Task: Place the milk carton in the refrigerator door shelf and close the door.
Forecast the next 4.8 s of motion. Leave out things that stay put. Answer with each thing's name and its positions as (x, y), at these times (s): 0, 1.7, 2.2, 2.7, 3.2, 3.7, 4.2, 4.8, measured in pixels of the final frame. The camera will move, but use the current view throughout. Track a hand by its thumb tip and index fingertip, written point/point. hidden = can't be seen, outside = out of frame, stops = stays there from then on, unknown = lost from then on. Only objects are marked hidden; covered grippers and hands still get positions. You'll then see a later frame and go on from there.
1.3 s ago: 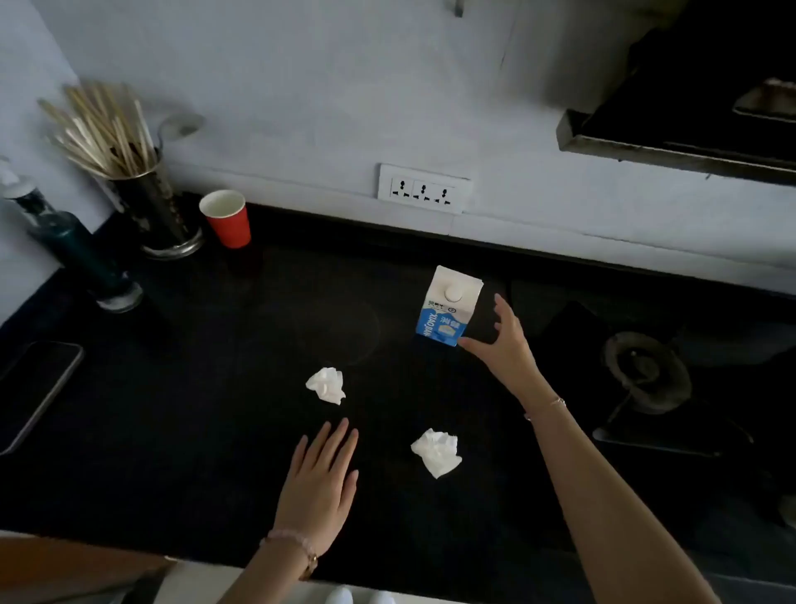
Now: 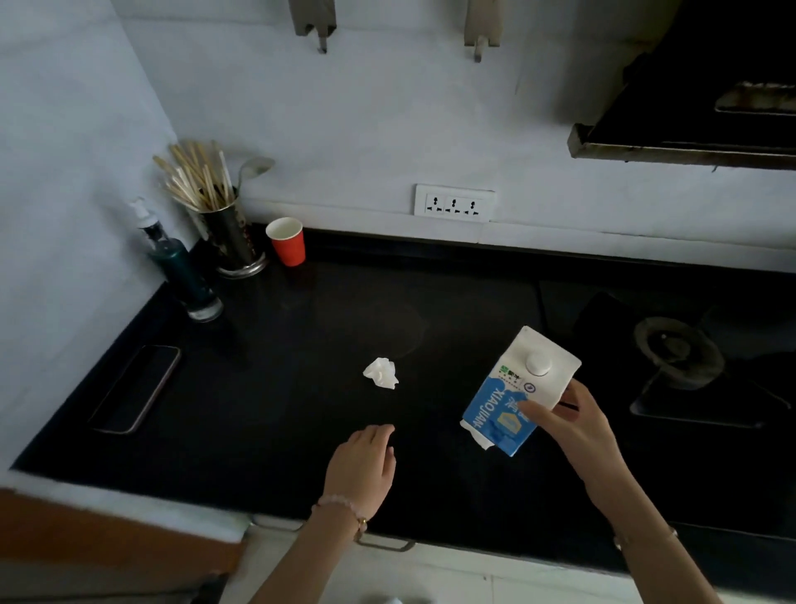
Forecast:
left hand: (394, 438)/(395, 411) outside unknown

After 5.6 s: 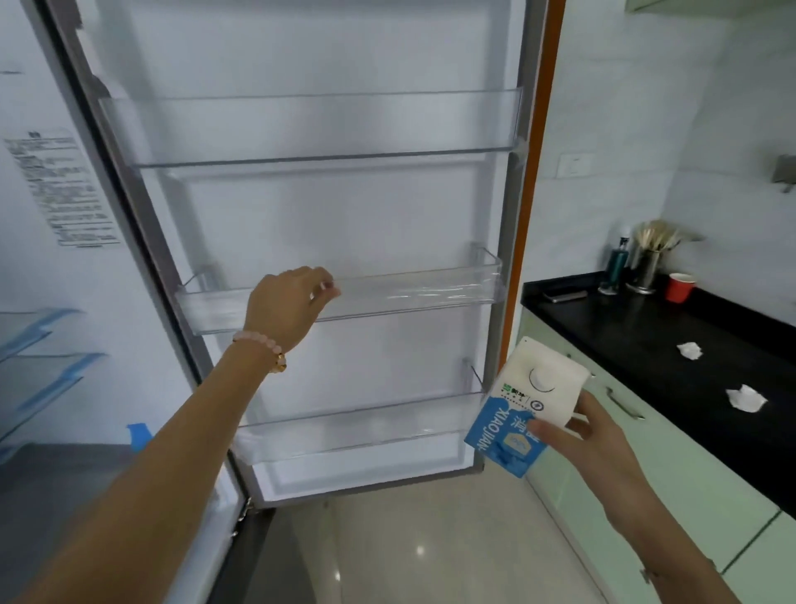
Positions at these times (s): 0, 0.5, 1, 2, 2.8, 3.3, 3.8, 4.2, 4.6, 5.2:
blue and white milk carton: (526, 406) (441, 336) (424, 352) (432, 370) (432, 370) (432, 370) hidden hidden hidden hidden
gray upper refrigerator door: (330, 243) (333, 246) (336, 245) (332, 242) (346, 248) (388, 313) (145, 408) outside outside outside
left hand: (336, 283)/(328, 286) (346, 275)/(338, 279) (343, 272)/(338, 277) (336, 282)/(332, 285) (320, 340)/(303, 303) (564, 501)/(509, 447) outside outside outside outside
right hand: (528, 421)/(546, 386) (447, 349)/(460, 319) (431, 366)/(432, 335) (494, 314)/(485, 309) (527, 273)/(504, 275) (551, 401)/(546, 383) outside/(254, 578) outside outside outside

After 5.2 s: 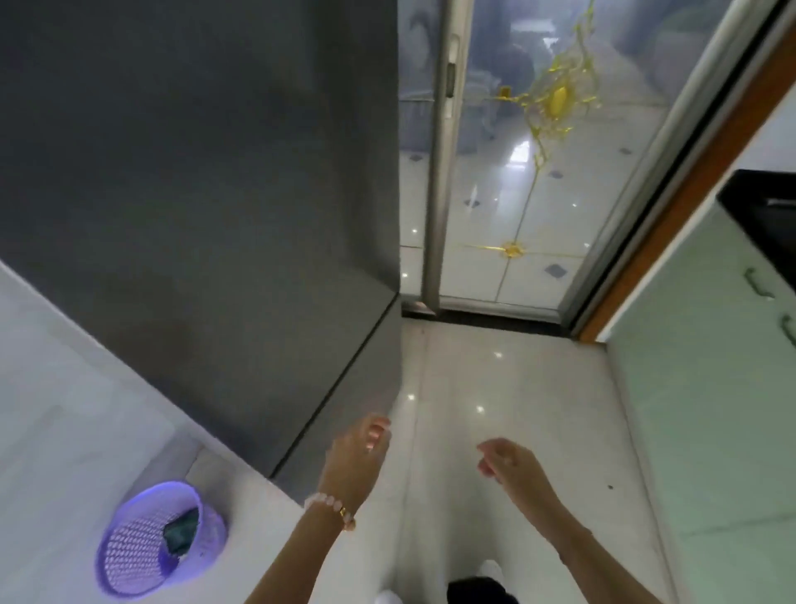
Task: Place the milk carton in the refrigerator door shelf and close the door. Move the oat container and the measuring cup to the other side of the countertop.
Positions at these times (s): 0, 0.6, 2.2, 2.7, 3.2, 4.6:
left hand: (387, 431)/(394, 424) outside unknown
right hand: (483, 457)/(474, 461) outside unknown

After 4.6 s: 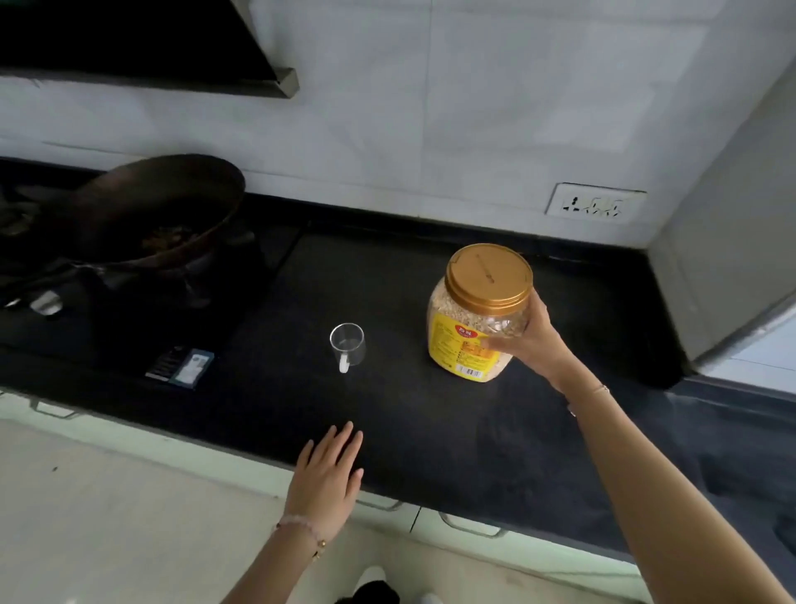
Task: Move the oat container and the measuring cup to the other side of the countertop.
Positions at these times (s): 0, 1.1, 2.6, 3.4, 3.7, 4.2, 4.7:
oat jar with gold lid and yellow label: (478, 314) (478, 318) (28, 481) outside outside outside outside
small clear glass measuring cup: (348, 345) (343, 351) outside outside outside outside outside
left hand: (355, 455)/(355, 461) (336, 362)/(340, 367) outside outside outside outside outside
right hand: (478, 347)/(501, 287) (471, 350)/(516, 292) outside outside outside outside outside

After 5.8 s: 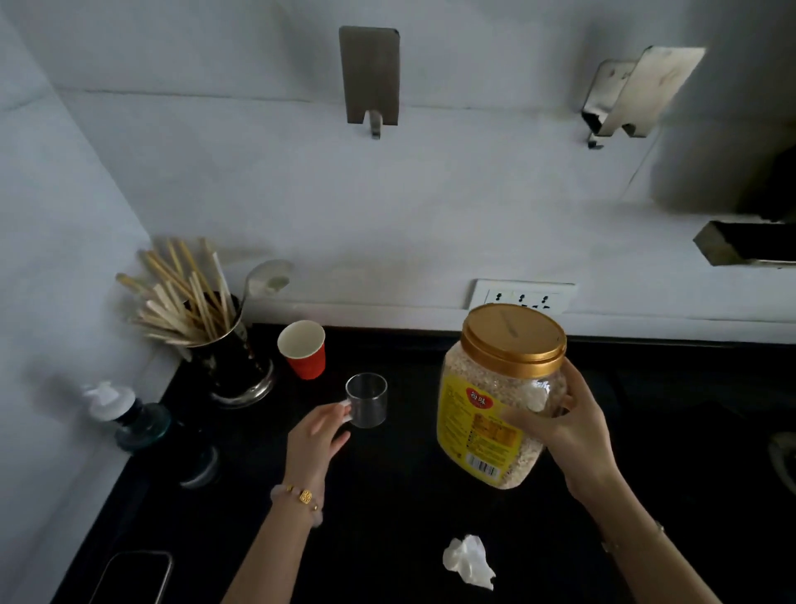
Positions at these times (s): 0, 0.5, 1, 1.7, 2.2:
oat jar with gold lid and yellow label: (500, 396) (465, 347) stops
small clear glass measuring cup: (367, 400) (371, 367) stops
left hand: (346, 407)/(357, 404) (352, 374)/(359, 375) (347, 371)/(352, 370) (348, 366)/(350, 362) (345, 426)/(357, 421)
right hand: (502, 418)/(534, 352) (466, 377)/(495, 318) (474, 378)/(489, 317) (486, 369)/(491, 312) (521, 401)/(519, 380)

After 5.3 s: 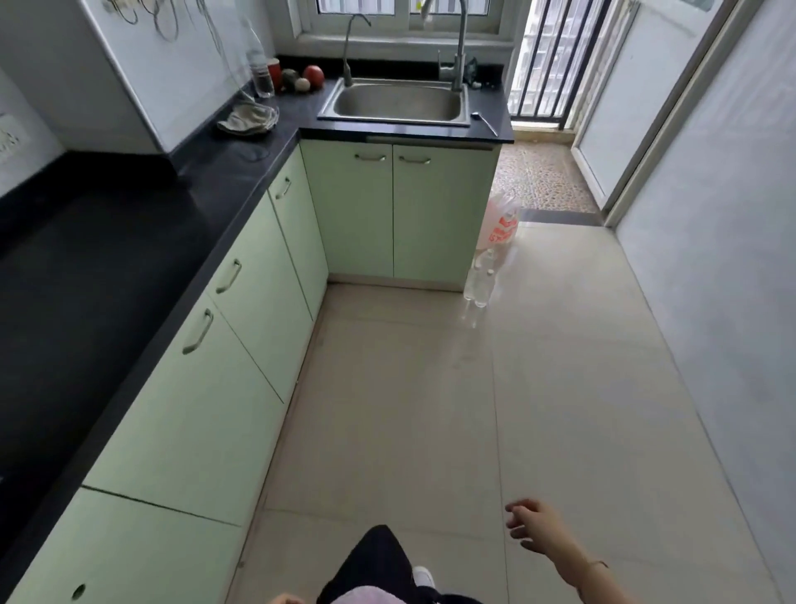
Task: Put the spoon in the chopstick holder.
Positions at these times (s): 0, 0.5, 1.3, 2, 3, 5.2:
long metal spoon: (484, 122) (484, 122) (484, 122) (484, 118) (481, 105) hidden

